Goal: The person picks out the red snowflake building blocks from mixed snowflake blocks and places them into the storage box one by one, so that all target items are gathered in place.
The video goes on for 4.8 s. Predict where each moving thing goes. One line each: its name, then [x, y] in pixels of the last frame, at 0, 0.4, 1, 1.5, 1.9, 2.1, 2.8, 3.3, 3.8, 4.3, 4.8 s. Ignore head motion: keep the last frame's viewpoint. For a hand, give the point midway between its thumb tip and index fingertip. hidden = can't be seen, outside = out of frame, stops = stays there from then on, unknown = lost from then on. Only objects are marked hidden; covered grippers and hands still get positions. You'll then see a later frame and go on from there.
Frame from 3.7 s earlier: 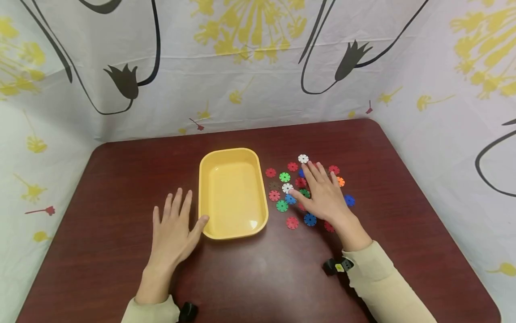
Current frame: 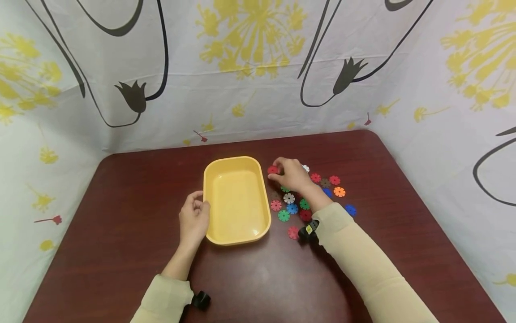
red snowflake block: [273, 170] [268, 160] [254, 161] [244, 165] [231, 169] [228, 171] [227, 177] [224, 180] stops
right hand: [275, 171] [271, 161] [256, 162] [246, 166] [233, 171] [230, 173] [230, 180] [227, 182] [227, 172] [248, 166] [263, 170]

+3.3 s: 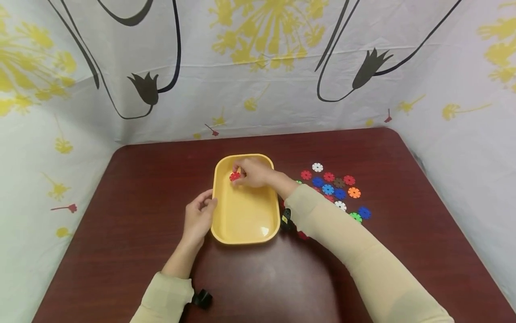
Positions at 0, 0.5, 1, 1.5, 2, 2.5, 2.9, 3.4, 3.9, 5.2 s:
red snowflake block: [286, 204] [286, 204] [286, 204] [286, 204] [286, 204] [286, 204] [286, 204] [288, 199] [288, 196] [272, 169]
right hand: [238, 178] [238, 168] [259, 163] [275, 168] [284, 182] [289, 203] [291, 205] [291, 201] [290, 199] [274, 171]

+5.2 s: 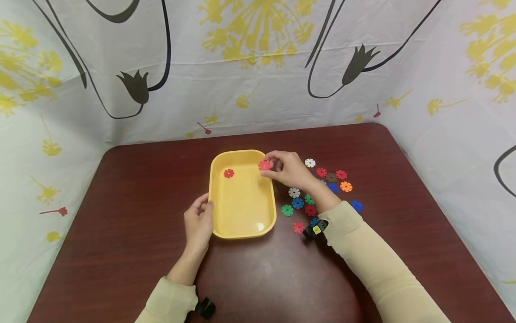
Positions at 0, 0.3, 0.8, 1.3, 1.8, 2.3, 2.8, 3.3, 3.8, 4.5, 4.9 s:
red snowflake block: [265, 165] [258, 165] [249, 164] [239, 168] [231, 171] [227, 183] stops
right hand: [267, 168] [259, 167] [250, 166] [241, 172] [234, 173] [230, 177] [235, 168] [248, 165] [266, 161] [283, 161] [294, 162]

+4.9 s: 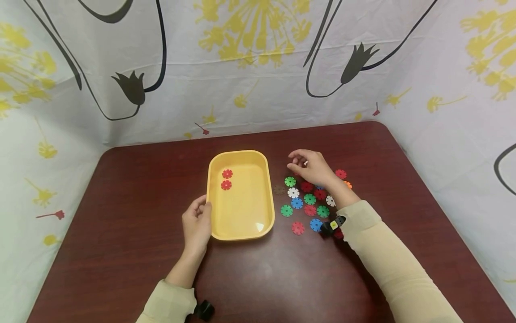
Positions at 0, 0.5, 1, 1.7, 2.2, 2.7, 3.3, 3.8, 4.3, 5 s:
red snowflake block: [298, 170] [298, 170] [298, 170] [297, 168] [294, 165] [284, 162] [273, 163] [261, 166] [251, 168] [237, 174]
right hand: [293, 162] [301, 169] [303, 171] [301, 169] [297, 167] [287, 165] [276, 166] [264, 167] [254, 171] [240, 177]

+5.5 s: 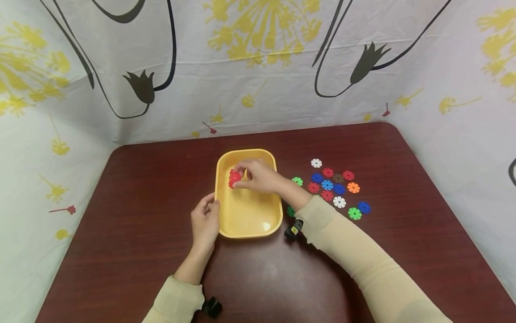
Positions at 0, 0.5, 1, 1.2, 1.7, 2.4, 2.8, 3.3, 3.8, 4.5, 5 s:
red snowflake block: [235, 178] [231, 187] [235, 195] stops
right hand: [238, 180] [234, 190] [237, 178] [244, 172] [260, 167] [279, 168] [291, 168] [305, 167] [319, 165] [332, 171] [334, 175]

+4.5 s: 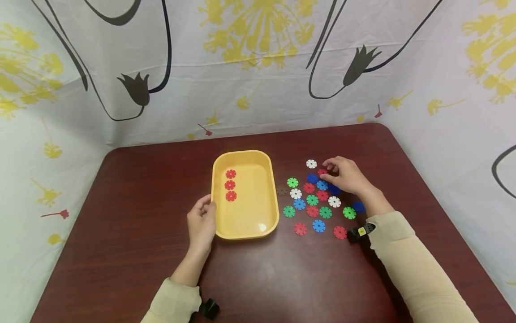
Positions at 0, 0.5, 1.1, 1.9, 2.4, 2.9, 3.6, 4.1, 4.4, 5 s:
red snowflake block: [322, 172] [324, 174] [323, 174] [322, 171] [321, 168] [312, 165] [299, 166] [283, 170] [276, 173] [262, 179]
right hand: [327, 172] [328, 175] [327, 175] [324, 173] [323, 170] [315, 168] [301, 169] [285, 173] [278, 176] [264, 182]

